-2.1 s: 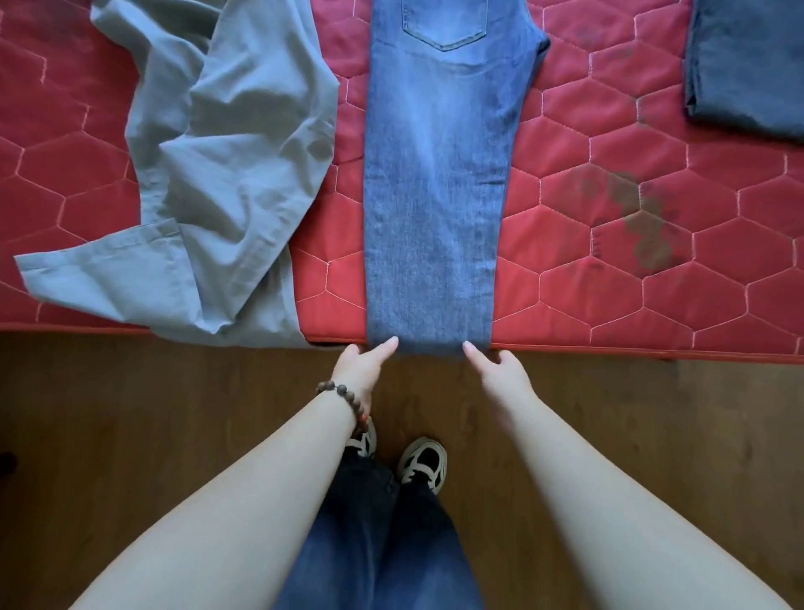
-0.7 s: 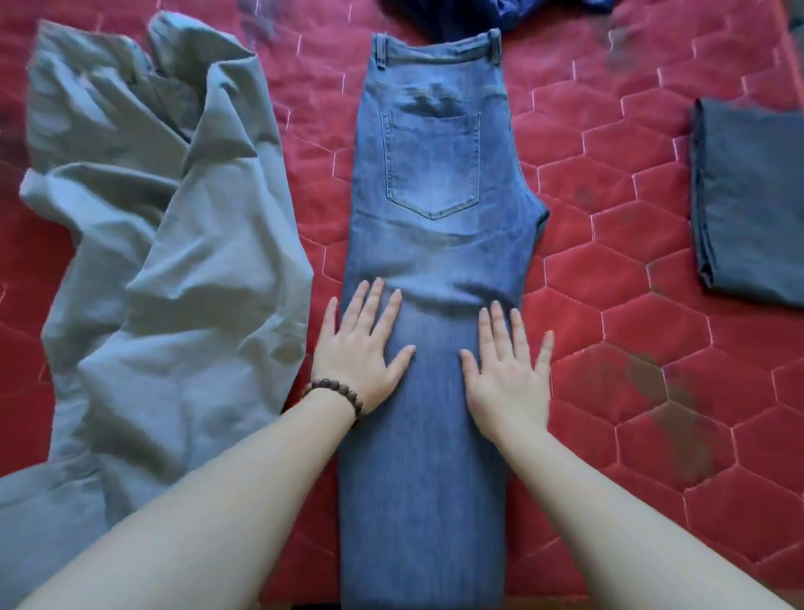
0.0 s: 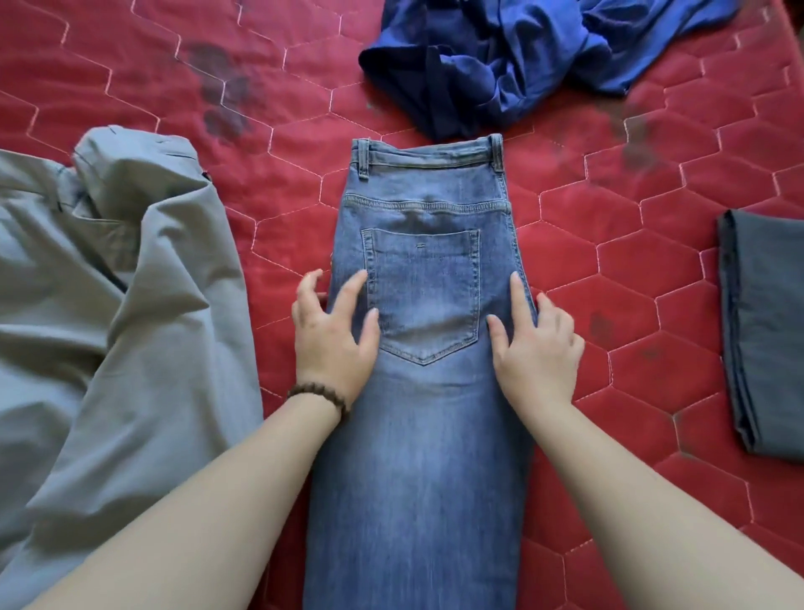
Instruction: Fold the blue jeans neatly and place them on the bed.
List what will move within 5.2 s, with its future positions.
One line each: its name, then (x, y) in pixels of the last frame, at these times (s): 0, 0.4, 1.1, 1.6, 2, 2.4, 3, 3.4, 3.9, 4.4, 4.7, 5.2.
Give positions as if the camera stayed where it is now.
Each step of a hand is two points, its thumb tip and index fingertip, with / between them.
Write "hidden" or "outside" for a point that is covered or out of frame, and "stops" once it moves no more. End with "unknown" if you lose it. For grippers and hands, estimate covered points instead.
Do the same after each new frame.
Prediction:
blue jeans: (423, 384) (424, 352) (421, 356) (421, 356) (421, 356) (421, 356) (421, 356) (421, 356) (421, 356) (421, 356) (421, 356) (412, 392)
left hand: (372, 311)/(363, 276) (381, 239)/(377, 205) (403, 215)/(377, 165) (400, 218)/(369, 173) (397, 220)/(370, 178) (394, 213)/(376, 168) (402, 350)/(396, 300) (404, 479)/(399, 419) outside/(375, 608) outside outside outside
right hand: (493, 315)/(520, 274) (485, 246)/(489, 211) (463, 226)/(475, 196) (381, 157)/(378, 121) (425, 151)/(440, 115) (474, 259)/(488, 219) (424, 358)/(431, 310) (416, 471)/(426, 421) outside outside outside outside

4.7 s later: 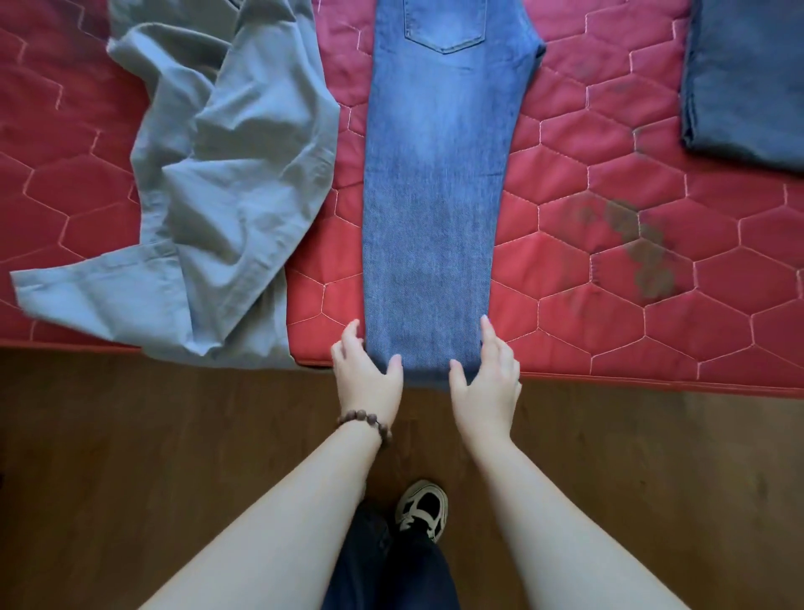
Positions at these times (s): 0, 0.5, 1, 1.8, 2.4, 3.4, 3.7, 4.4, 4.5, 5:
blue jeans: (435, 176) (434, 184) (440, 160) (449, 135) (448, 134) (448, 95) stops
left hand: (397, 357)/(363, 322) (381, 370)/(362, 341) (374, 291)/(404, 266) (387, 135)/(398, 138) (382, 108)/(384, 115) (423, 107)/(419, 89) (425, 101)/(419, 71) (415, 205)/(413, 179) (413, 213)/(409, 178) (417, 129)/(421, 104)
right hand: (454, 360)/(485, 320) (464, 357)/(469, 374) (519, 326)/(495, 299) (471, 142)/(478, 162) (455, 121)/(463, 131) (430, 105)/(431, 85) (431, 103)/(435, 74) (424, 198)/(431, 172) (432, 216)/(444, 179) (438, 131)/(437, 104)

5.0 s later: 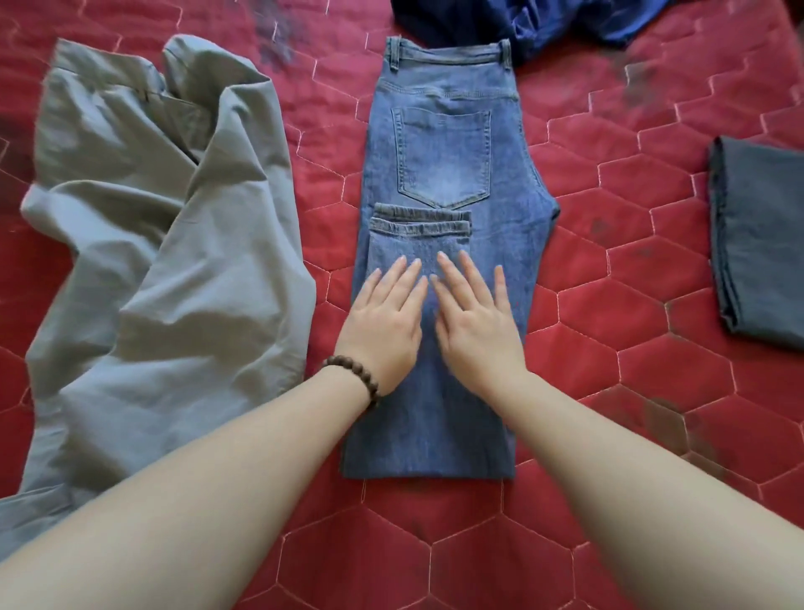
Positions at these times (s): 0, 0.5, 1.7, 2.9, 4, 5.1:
blue jeans: (447, 258) (447, 258) (447, 258) (452, 230) (452, 216) (457, 210)
left hand: (412, 314)/(417, 277) (411, 315)/(408, 269) (394, 356)/(388, 320) (388, 244)/(389, 260) (375, 196)/(369, 217) (451, 281)/(441, 246)
right hand: (438, 311)/(436, 275) (420, 287)/(426, 261) (427, 300)/(430, 263) (484, 264)/(486, 278) (520, 220)/(519, 243) (502, 292)/(491, 259)

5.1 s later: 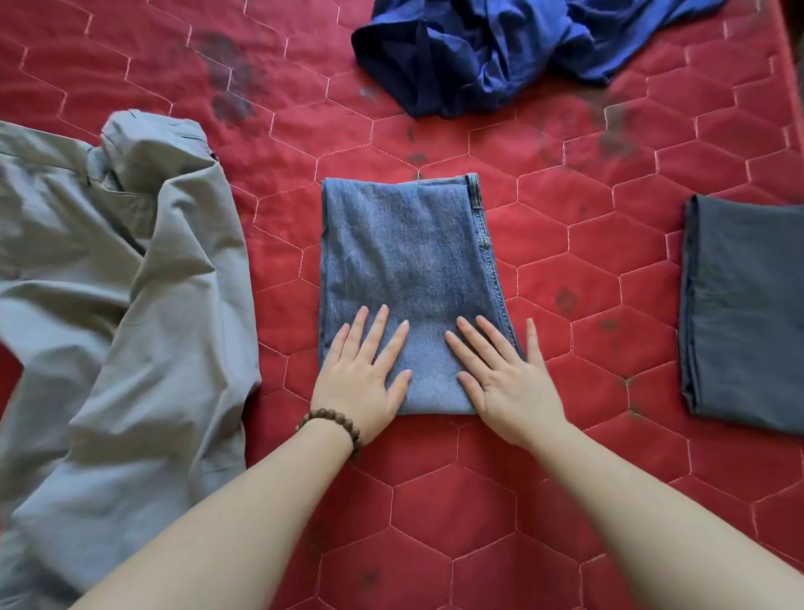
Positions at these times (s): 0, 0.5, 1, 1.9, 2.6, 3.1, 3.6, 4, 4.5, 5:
blue jeans: (412, 299) (412, 299) (412, 299) (412, 299) (412, 299) (412, 299) (409, 306) (479, 340) (752, 307) (752, 321)
left hand: (405, 371)/(399, 325) (395, 281)/(379, 233) (394, 284)/(376, 236) (394, 239)/(390, 191) (388, 324)/(385, 287) (386, 360)/(368, 312) (371, 334)/(347, 281) (449, 362)/(423, 312) (765, 356)/(761, 285) (758, 349)/(759, 294)
right hand: (459, 375)/(452, 336) (427, 287)/(436, 255) (444, 196)/(458, 170) (407, 235)/(424, 194) (404, 321)/(412, 280) (419, 372)/(430, 324) (451, 335)/(479, 281) (527, 371)/(544, 320) outside outside

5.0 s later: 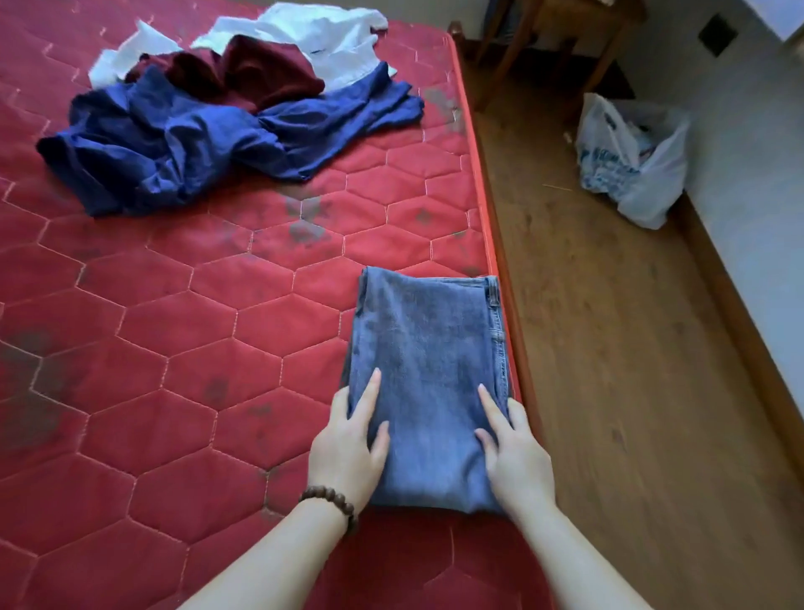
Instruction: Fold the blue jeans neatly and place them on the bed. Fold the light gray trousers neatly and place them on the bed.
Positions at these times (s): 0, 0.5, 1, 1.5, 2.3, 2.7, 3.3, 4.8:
blue jeans: (430, 390) (436, 368) stops
left hand: (387, 424)/(375, 368) (388, 427)/(373, 375) outside outside outside outside outside unknown
right hand: (479, 427)/(483, 383) (478, 443)/(495, 401) (212, 511)/(253, 419) outside outside outside outside unknown

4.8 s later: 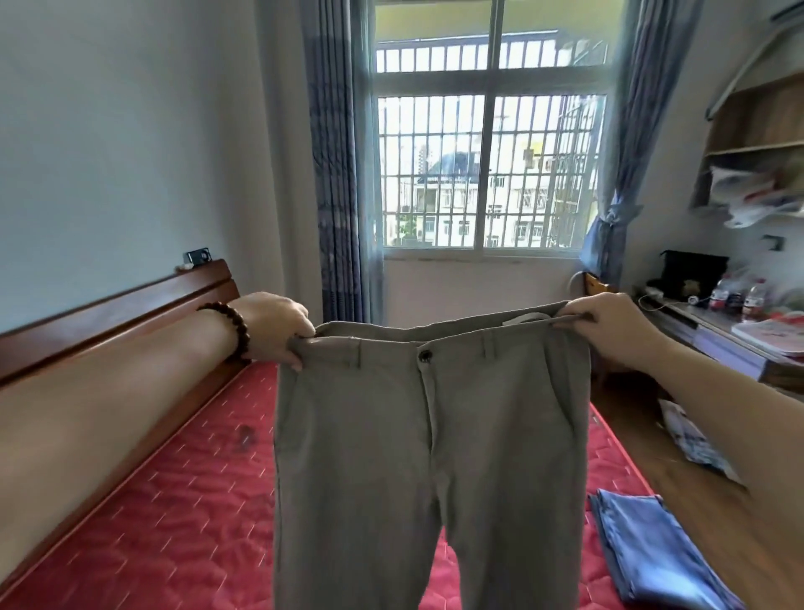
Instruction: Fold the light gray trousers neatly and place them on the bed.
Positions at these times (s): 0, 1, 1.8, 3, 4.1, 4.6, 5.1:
light gray trousers: (433, 465) (410, 389) (392, 373) (311, 374) (119, 393) (253, 386) (154, 378)
left hand: (308, 369)/(294, 347) (324, 295)/(312, 283) (406, 276)/(416, 281) (330, 260)/(337, 258) (272, 195)/(278, 195) (298, 240)/(306, 234) (276, 270)/(279, 259)
right hand: (559, 323)/(551, 322) (564, 270)/(566, 239) (436, 276)/(433, 287) (431, 296)/(439, 273) (487, 477)/(486, 482) (410, 339)/(418, 323) (362, 283)/(367, 272)

